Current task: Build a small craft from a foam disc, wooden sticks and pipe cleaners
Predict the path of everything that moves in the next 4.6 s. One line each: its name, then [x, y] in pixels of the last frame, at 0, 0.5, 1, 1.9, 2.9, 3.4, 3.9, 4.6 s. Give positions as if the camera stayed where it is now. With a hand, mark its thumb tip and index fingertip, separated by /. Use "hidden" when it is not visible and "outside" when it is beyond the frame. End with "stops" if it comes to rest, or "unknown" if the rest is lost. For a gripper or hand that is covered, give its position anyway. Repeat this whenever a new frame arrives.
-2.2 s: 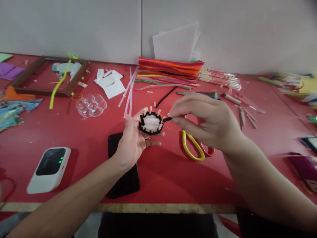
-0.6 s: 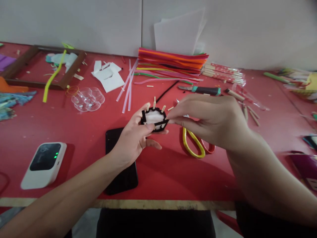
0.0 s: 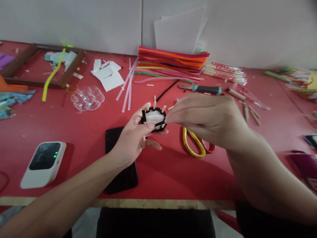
white foam disc craft with sticks and black trim: [155, 118] [154, 119] [153, 119] [149, 116] [139, 112] [137, 115] [137, 114] [139, 114]
short black pipe cleaner piece: [160, 124] [160, 124] [160, 125] [160, 122] [160, 129] [160, 136] stops
left hand: [158, 122]/[148, 102] [161, 125]/[149, 103] [160, 125]/[149, 102] [157, 121]/[144, 100] [165, 143]/[130, 96] [169, 144]/[133, 100] [163, 143]/[132, 99] [163, 142]/[132, 99]
right hand: [179, 116]/[168, 127] [179, 118]/[166, 130] [179, 121]/[166, 132] [175, 119]/[169, 118] [162, 132]/[169, 130] [162, 142]/[168, 136] stops

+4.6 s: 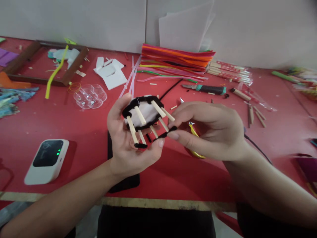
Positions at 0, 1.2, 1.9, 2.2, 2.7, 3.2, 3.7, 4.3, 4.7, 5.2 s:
white foam disc craft with sticks and black trim: [144, 114] [151, 117] [154, 123] [157, 126] [156, 127] [158, 127] [157, 126] [157, 125] [156, 125] [159, 126]
scissors with yellow and red handles: [192, 128] [224, 136] [192, 164] [190, 163] [189, 161] [191, 163] [190, 165] [200, 160] [198, 159] [201, 161]
short black pipe cleaner piece: [165, 134] hidden [160, 120] [163, 125] [165, 127] [162, 129] [161, 130] [162, 132] [160, 135] [158, 133]
left hand: [167, 143]/[138, 99] [146, 110]/[152, 111] [158, 119]/[158, 118] [162, 124]/[158, 122] [165, 125]/[158, 122] [161, 124]/[159, 121] [154, 115]/[158, 118] [150, 116]/[157, 121] [148, 112]/[158, 116] [151, 113]/[159, 114]
right hand: [167, 145]/[173, 134] [205, 150]/[211, 150] [187, 178]/[193, 187] [185, 169]/[194, 184] [181, 166]/[192, 182] [180, 170]/[196, 183] [178, 172]/[197, 183] [195, 168]/[205, 185] [196, 167]/[204, 186] [198, 169]/[202, 186]

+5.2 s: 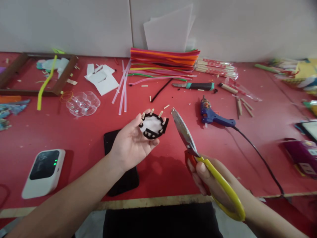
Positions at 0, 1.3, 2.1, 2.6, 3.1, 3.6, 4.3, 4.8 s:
white foam disc craft with sticks and black trim: [153, 126] [152, 130] [153, 133] [154, 133] [156, 132] [157, 135] [152, 135] [154, 131]
scissors with yellow and red handles: [195, 155] [206, 143] [200, 140] [201, 140] [207, 135] [189, 136] stops
blue hot glue gun: [212, 116] [212, 116] [212, 116] [212, 116] [212, 116] [212, 116] [213, 116] [215, 122]
short black pipe cleaner piece: [152, 132] [156, 113] [160, 117] [160, 117] [162, 117] [168, 127] [169, 135] [173, 137]
left hand: [143, 115]/[151, 114] [134, 111]/[160, 123] [137, 111]/[164, 132] [137, 112]/[164, 129] [142, 113]/[161, 121] [153, 115]/[157, 124] [136, 113]/[155, 116] [148, 120]/[159, 115]
right hand: [192, 162]/[198, 179] [203, 148]/[215, 142] [203, 145]/[217, 143] [200, 145]/[218, 145] [205, 140]/[218, 142] [188, 147]/[198, 150] [218, 122]/[218, 111] unknown

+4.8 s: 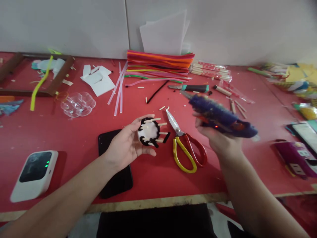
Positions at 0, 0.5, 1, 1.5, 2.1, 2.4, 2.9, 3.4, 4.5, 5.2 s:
white foam disc craft with sticks and black trim: [149, 132] [145, 131] [145, 131] [145, 131] [145, 131] [146, 132] [146, 132] [141, 128] [142, 129] [137, 126]
blue hot glue gun: [208, 124] [209, 136] [206, 136] [206, 136] [207, 136] [207, 136] [206, 137] [207, 136] [209, 136] [201, 138]
short black pipe cleaner piece: [166, 138] [163, 141] [163, 142] [163, 142] [163, 142] [163, 142] [164, 140] [161, 137] [161, 138] [157, 135]
left hand: [142, 121]/[153, 116] [139, 114]/[152, 114] [138, 114]/[153, 115] [139, 114]/[153, 115] [139, 114]/[153, 115] [139, 115]/[153, 115] [140, 117]/[150, 113] [133, 111]/[147, 110] [135, 113]/[148, 111] [127, 110]/[143, 106]

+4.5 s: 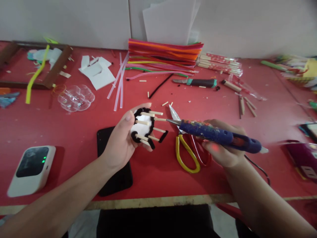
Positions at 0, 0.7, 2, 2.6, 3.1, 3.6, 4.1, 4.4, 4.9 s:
white foam disc craft with sticks and black trim: [143, 126] [138, 122] [135, 120] [139, 117] [136, 119] stops
blue hot glue gun: [218, 136] [209, 137] [218, 120] stops
short black pipe cleaner piece: [163, 136] [160, 133] [152, 124] [156, 120] hidden hidden hidden hidden hidden
short black pipe cleaner piece: hidden hidden hidden [146, 98] [154, 128] [152, 132] stops
left hand: [135, 108]/[150, 106] [127, 104]/[145, 101] [123, 102]/[143, 104] [127, 103]/[137, 101] [155, 144]/[139, 108] [159, 145]/[143, 111] [159, 143]/[144, 112] [160, 146]/[143, 112] [157, 142]/[142, 113]
right hand: [203, 141]/[200, 136] [201, 141]/[201, 132] [156, 112]/[154, 111] [158, 95]/[151, 94] [168, 129]/[166, 134] [173, 139]/[169, 145] [167, 133]/[170, 143] [166, 134]/[170, 144] [166, 133]/[175, 141]

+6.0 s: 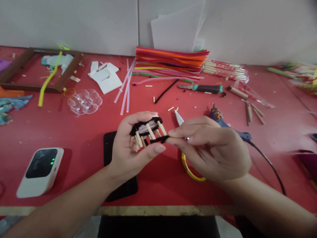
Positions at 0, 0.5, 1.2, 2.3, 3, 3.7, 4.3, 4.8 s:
white foam disc craft with sticks and black trim: [147, 128] [147, 129] [149, 129] [149, 129] [149, 130] [149, 132] [151, 124] [159, 125]
scissors with yellow and red handles: [185, 154] [185, 154] [185, 154] [185, 154] [185, 154] [185, 154] [191, 141] [191, 140]
short black pipe cleaner piece: hidden hidden hidden hidden hidden hidden [163, 123] [180, 128]
short black pipe cleaner piece: [159, 139] [160, 140] [161, 138] [161, 139] [159, 141] [157, 144] [152, 110] [172, 110]
left hand: [164, 150]/[152, 120] [165, 147]/[154, 121] [163, 144]/[156, 118] [163, 144]/[157, 120] [164, 146]/[155, 121] [164, 148]/[156, 123] [145, 126]/[149, 112] [153, 129]/[155, 102]
right hand: [170, 139]/[181, 151] [171, 139]/[184, 145] [173, 135]/[171, 137] [170, 138]/[170, 141] [170, 139]/[170, 143] [168, 143]/[168, 145] [194, 154]/[202, 148] [191, 152]/[200, 155]

